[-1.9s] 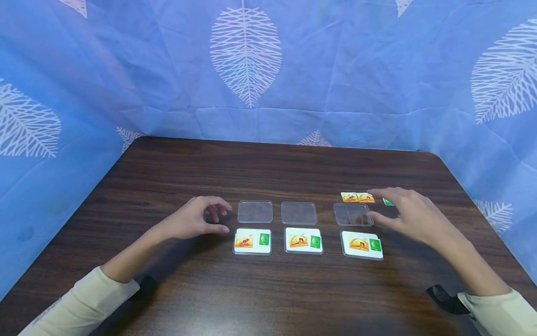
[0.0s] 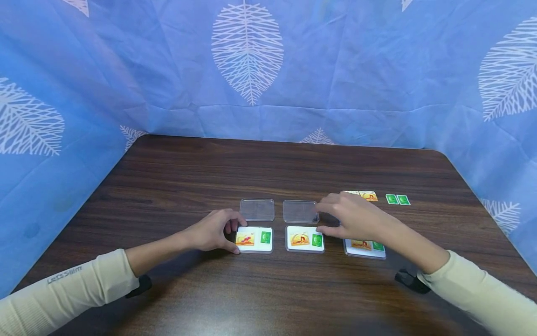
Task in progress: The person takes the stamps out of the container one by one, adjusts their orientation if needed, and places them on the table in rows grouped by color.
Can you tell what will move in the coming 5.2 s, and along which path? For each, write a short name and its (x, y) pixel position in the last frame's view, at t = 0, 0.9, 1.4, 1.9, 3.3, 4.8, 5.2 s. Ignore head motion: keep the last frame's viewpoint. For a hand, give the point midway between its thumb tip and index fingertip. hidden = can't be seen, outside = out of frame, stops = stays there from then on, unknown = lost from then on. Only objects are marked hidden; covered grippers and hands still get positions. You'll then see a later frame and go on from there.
right hand: (321, 220) (280, 229) (270, 234) (257, 233) (246, 238) (247, 236) (253, 232)

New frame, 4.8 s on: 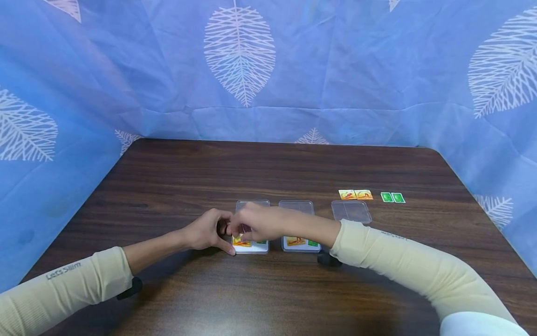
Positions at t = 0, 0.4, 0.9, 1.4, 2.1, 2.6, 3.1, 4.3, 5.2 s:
orange stamp: (242, 241) (244, 235) (256, 228) (270, 223) (286, 219) (292, 215) (300, 208) (320, 196) (328, 195)
right hand: (242, 237) (249, 233) (261, 225) (276, 219) (292, 215) (299, 208) (307, 202) (327, 191) (333, 189)

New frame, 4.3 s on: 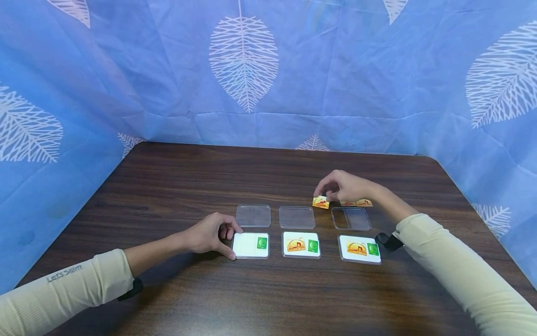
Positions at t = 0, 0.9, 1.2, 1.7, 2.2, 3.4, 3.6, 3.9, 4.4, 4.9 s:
orange stamp: (321, 202) (328, 200) stops
right hand: (327, 197) (334, 194) (336, 195) (337, 195) (338, 196) (324, 201) (316, 207) (303, 212) (290, 221) (278, 231)

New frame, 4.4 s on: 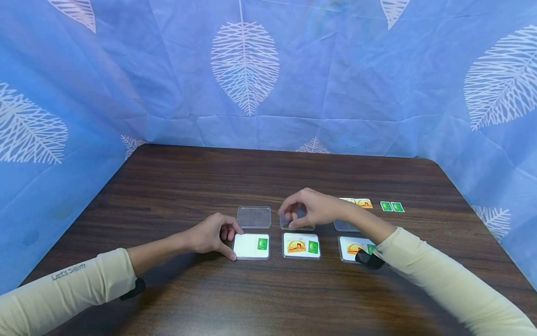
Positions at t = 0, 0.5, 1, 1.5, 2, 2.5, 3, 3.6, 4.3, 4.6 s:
green stamp: (263, 244) (263, 244) (263, 244) (263, 244) (263, 244) (263, 243) (263, 244) (264, 242) (268, 240) (273, 238)
right hand: (290, 222) (279, 232) (270, 241) (268, 244) (268, 246) (268, 246) (266, 246) (267, 240) (272, 239) (276, 237)

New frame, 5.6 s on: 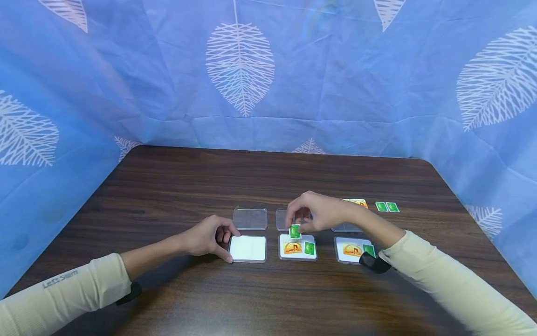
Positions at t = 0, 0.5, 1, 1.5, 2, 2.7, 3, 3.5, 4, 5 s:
green stamp: (294, 231) (311, 224) (323, 218) (332, 215) (341, 213) (352, 212) (356, 212) (368, 211) (379, 208) (392, 204)
right hand: (298, 229) (315, 221) (327, 216) (335, 212) (346, 208) (356, 208) (360, 208) (371, 207) (383, 204) (396, 200)

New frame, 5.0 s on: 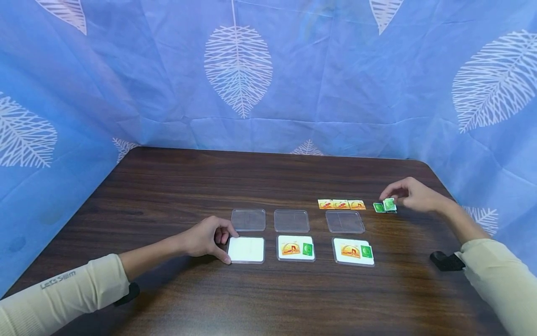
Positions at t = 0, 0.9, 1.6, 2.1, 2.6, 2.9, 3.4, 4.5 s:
green stamp: (389, 204) (401, 206) (401, 206) (402, 206) (400, 207) (400, 207) (400, 207) hidden
right hand: (393, 201) (404, 201) (404, 202) (404, 201) (408, 198) (408, 197) (394, 198) (353, 209)

